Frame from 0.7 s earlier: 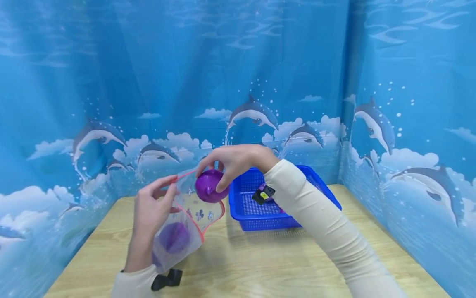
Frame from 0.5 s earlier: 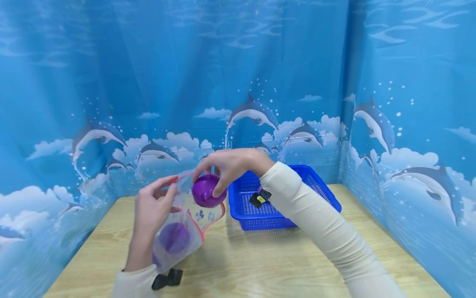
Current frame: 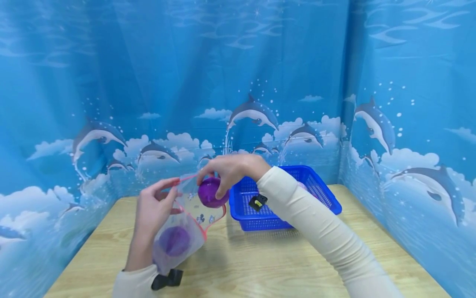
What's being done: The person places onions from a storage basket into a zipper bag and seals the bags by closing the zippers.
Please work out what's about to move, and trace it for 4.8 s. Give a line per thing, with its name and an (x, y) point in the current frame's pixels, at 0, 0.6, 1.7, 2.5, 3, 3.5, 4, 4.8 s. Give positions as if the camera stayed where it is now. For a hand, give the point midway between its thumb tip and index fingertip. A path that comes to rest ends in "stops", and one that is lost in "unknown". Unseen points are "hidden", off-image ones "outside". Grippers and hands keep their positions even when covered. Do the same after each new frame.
dark purple onion: (213, 193) (212, 199) (214, 204) (179, 221) hidden hidden hidden hidden
right hand: (205, 193) (205, 199) (207, 204) (212, 198) (236, 188) (257, 186) (274, 187) (280, 193)

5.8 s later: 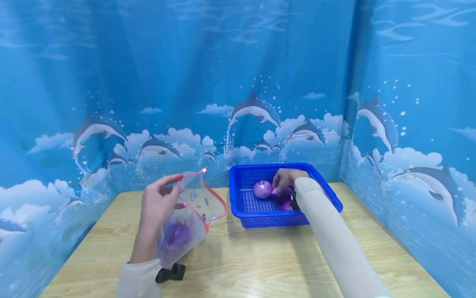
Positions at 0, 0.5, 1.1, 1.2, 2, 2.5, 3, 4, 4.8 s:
purple and white onion: (281, 195) (282, 194) (276, 180) (273, 178) (239, 176) (213, 191) (203, 195) (193, 221) (192, 222)
right hand: (274, 193) (275, 192) (269, 178) (266, 176) (233, 175) (207, 191) (196, 195) (214, 181) (247, 185)

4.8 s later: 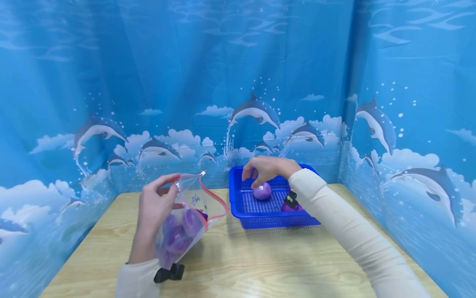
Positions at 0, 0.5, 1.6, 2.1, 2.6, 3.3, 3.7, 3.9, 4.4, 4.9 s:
large purple onion: (291, 208) (291, 208) (291, 208) (290, 206) (289, 204) (284, 197) (270, 190) (261, 187) (232, 184) (208, 190)
right hand: (247, 186) (271, 196) (284, 206) (283, 207) (284, 206) (279, 195) (264, 187) (254, 184) (225, 181) (200, 185)

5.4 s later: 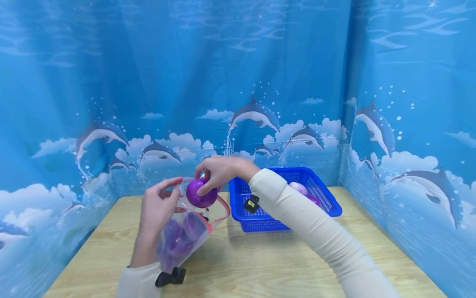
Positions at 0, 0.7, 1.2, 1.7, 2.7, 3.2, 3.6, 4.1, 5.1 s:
clear zipper bag with red seal: (189, 223) (188, 223) (187, 223) (188, 220) (200, 219) (188, 216) (188, 226) (190, 223) (192, 223)
large purple onion: (202, 193) (210, 214) (210, 214) (212, 207) hidden hidden hidden hidden hidden
left hand: (180, 182) (177, 182) (177, 181) (175, 178) (173, 178) (165, 172) (173, 180) (178, 176) (176, 183)
right hand: (196, 189) (207, 187) (217, 192) (228, 204) (220, 176) (224, 195) (227, 204) (232, 218) (237, 218)

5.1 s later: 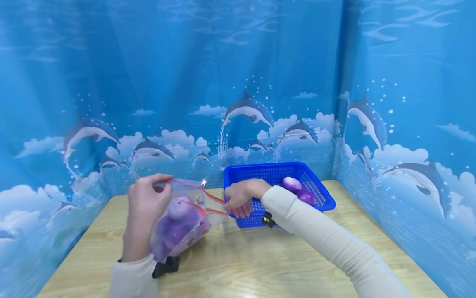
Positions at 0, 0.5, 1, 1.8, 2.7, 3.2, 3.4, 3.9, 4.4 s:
glossy dark purple onion: (305, 197) (305, 197) (305, 197) (305, 197) (305, 197) (298, 198) (298, 198) (295, 196) (277, 190)
right hand: (231, 215) (233, 215) (244, 197) (273, 185) (296, 197) (296, 198) (296, 199) (290, 196) (273, 188)

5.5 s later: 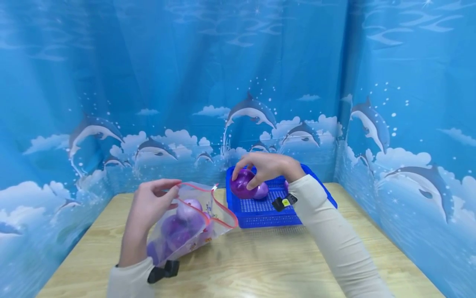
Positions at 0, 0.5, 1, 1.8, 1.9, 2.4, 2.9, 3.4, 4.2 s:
glossy dark purple onion: (244, 184) (218, 189) (204, 197) (183, 219) (182, 219) (180, 219) (180, 219) (176, 219) (173, 218)
right hand: (239, 185) (215, 192) (200, 201) (197, 194) (200, 193) (224, 183) (248, 181) (256, 184) (255, 184)

